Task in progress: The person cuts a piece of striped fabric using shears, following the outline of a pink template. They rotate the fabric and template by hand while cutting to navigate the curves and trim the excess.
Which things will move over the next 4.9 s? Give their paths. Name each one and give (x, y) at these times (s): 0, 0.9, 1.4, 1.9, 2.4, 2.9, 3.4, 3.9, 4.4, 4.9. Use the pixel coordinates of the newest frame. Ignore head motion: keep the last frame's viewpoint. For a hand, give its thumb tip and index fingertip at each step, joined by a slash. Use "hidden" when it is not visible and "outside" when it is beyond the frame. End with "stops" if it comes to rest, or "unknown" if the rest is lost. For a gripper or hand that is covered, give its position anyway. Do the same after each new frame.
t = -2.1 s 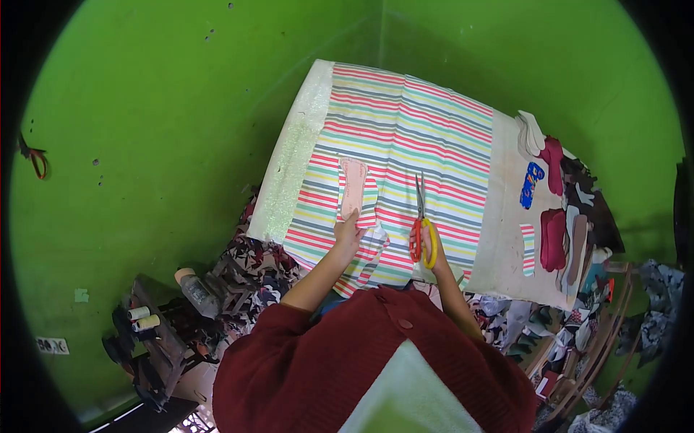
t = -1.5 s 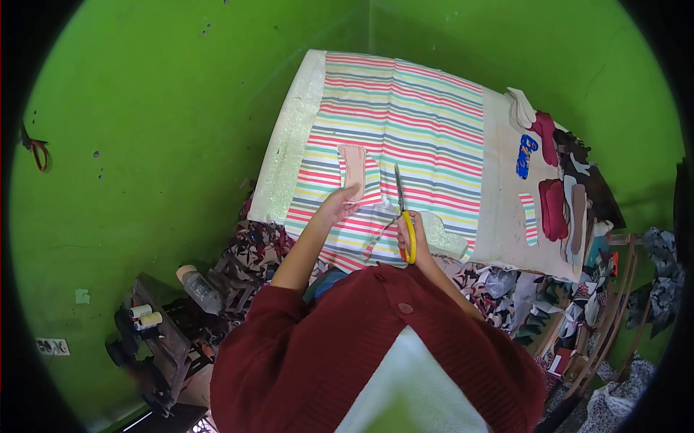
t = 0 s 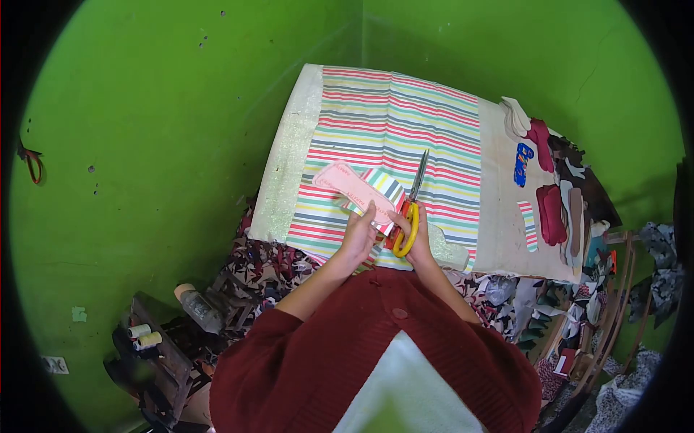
shears with red and yellow handles: (411, 204) (418, 203) (423, 207) (423, 206) (423, 204) (425, 205) (424, 204) (422, 204) (420, 197) (413, 200)
pink template with striped fabric piece: (359, 194) (357, 189) (362, 191) (366, 192) (362, 190) (364, 191) (362, 190) (361, 191) (359, 184) (334, 165)
left hand: (375, 205)/(375, 197) (357, 189)/(348, 178) (346, 182)/(348, 174) (352, 183)/(348, 174) (349, 184)/(342, 174) (351, 185)/(345, 173) (351, 184)/(343, 171) (350, 185)/(341, 170) (370, 200)/(365, 185) (360, 181)/(348, 177)

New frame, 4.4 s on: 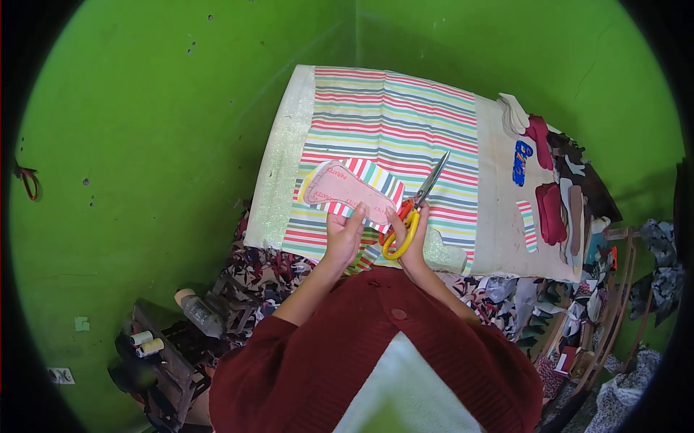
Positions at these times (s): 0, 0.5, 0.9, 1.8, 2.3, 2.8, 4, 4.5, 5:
shears with red and yellow handles: (415, 204) (407, 207) (396, 227) (389, 213) (387, 211) (388, 212) (393, 230) (381, 208) (374, 213)
pink template with striped fabric piece: (351, 192) (325, 174) (314, 141) (320, 168) (318, 171) (318, 171) (309, 134) (308, 141) (304, 145)
left hand: (363, 209)/(358, 193) (353, 190)/(340, 185) (347, 160)/(325, 153) (347, 172)/(327, 180) (346, 173)/(324, 174) (348, 175)/(323, 173) (343, 147)/(310, 125) (349, 151)/(323, 127) (342, 154)/(316, 132)
right hand: (390, 210)/(410, 201) (388, 217)/(400, 203) (402, 244)/(387, 226) (401, 227)/(379, 211) (398, 226)/(382, 209) (405, 222)/(381, 215) (401, 230)/(378, 247) (389, 210)/(378, 227) (382, 220)/(375, 235)

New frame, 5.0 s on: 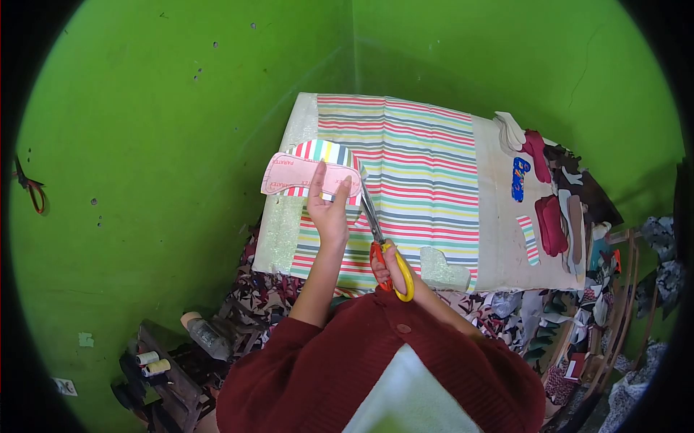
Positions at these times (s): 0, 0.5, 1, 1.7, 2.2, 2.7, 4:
shears with red and yellow handles: (380, 238) (377, 229) (381, 227) (388, 224) (396, 225) (400, 230) (407, 244)
pink template with striped fabric piece: (312, 175) (315, 185) (320, 185) (328, 185) (335, 184) (336, 182) (354, 189)
right hand: (388, 245)/(381, 258) (381, 233)/(376, 245) (390, 230)/(381, 243) (395, 227)/(387, 240) (406, 230)/(394, 239) (420, 232)/(394, 249) (418, 251)/(409, 258)

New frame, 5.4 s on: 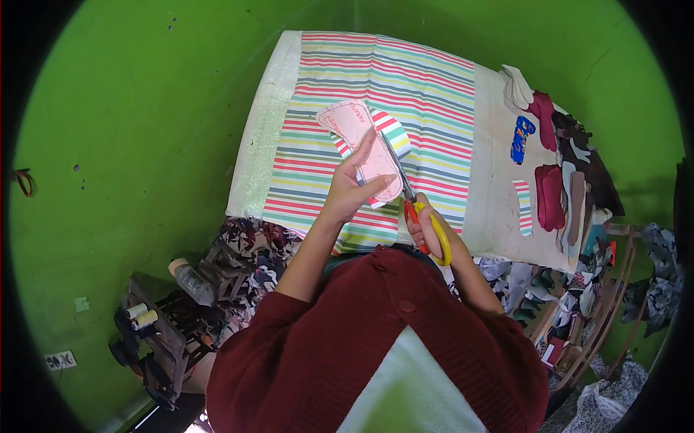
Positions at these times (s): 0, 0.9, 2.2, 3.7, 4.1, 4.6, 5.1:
shears with red and yellow handles: (412, 201) (430, 198) (436, 210) (438, 202) (437, 198) (439, 196) (441, 191)
pink template with striped fabric piece: (364, 149) (388, 154) (396, 160) (403, 162) (408, 163) (411, 165) (415, 167)
left hand: (390, 180)/(373, 130) (414, 188)/(393, 133) (413, 173)/(397, 138) (420, 174)/(403, 141) (423, 174)/(407, 141) (427, 175)/(410, 142) unknown
right hand: (420, 206)/(414, 217) (446, 200)/(424, 211) (448, 216)/(432, 221) (449, 201)/(429, 214) (447, 197)/(423, 207) (449, 193)/(426, 205) (453, 191)/(425, 203)

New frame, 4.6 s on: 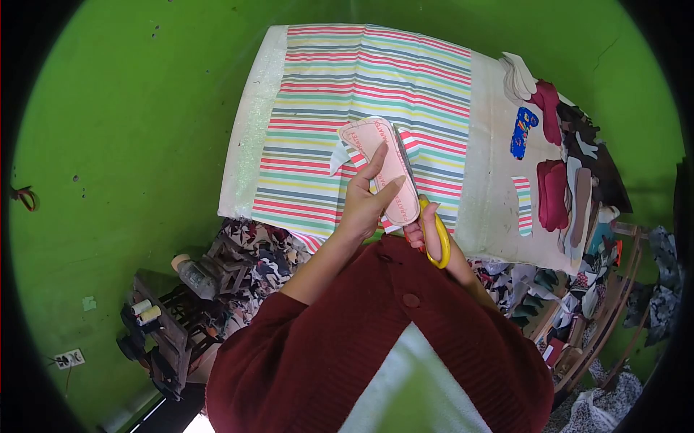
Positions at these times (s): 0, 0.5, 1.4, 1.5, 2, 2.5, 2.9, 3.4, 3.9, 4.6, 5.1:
shears with red and yellow handles: (420, 200) (421, 196) (423, 186) (424, 185) (425, 181) (437, 180) (432, 183) (425, 190) (420, 195) (416, 194) (416, 190)
pink template with striped fabric piece: (386, 169) (390, 171) (397, 175) (397, 175) (396, 177) (384, 173) (385, 173) (377, 176) (379, 178) (384, 181) (387, 184)
right hand: (428, 199)/(407, 209) (432, 198)/(405, 208) (445, 188)/(403, 201) (444, 187)/(403, 199) (447, 178)/(410, 197) (417, 198)/(415, 198) (406, 208)/(407, 193) (411, 207)/(414, 200) (417, 209)/(423, 182) (429, 202)/(409, 194) (435, 202)/(409, 193)

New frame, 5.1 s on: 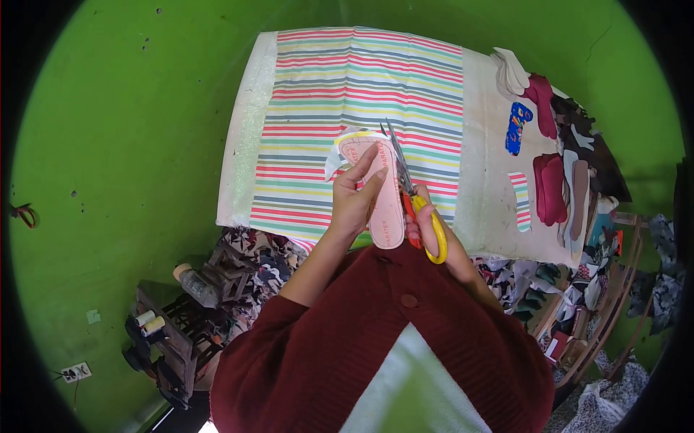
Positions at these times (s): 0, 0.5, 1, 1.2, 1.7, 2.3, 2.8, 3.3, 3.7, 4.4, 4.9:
shears with red and yellow handles: (410, 194) (423, 192) (433, 195) (434, 196) (432, 197) (432, 201) (432, 201) (427, 199) (427, 198) (426, 201) (443, 180)
pink template with striped fabric piece: (381, 188) (372, 185) (372, 188) (373, 189) (371, 192) (368, 192) (368, 195) (367, 199) (363, 202) (357, 202) (353, 207)
left hand: (383, 173)/(377, 146) (379, 170)/(377, 144) (382, 175)/(383, 151) (384, 180)/(388, 156) (384, 187)/(392, 162) (381, 193)/(393, 170) (384, 193)/(397, 172) (381, 201)/(398, 182) (379, 207)/(398, 189) (371, 210)/(391, 196) (362, 216)/(387, 206)
right hand: (429, 205)/(404, 196) (436, 205)/(421, 195) (448, 208)/(433, 197) (450, 209)/(434, 198) (441, 207)/(434, 207) (439, 209)/(436, 209) (447, 206)/(430, 208) (443, 204)/(427, 209) (443, 203)/(433, 211) (445, 206)/(423, 209) (465, 182)/(428, 190)

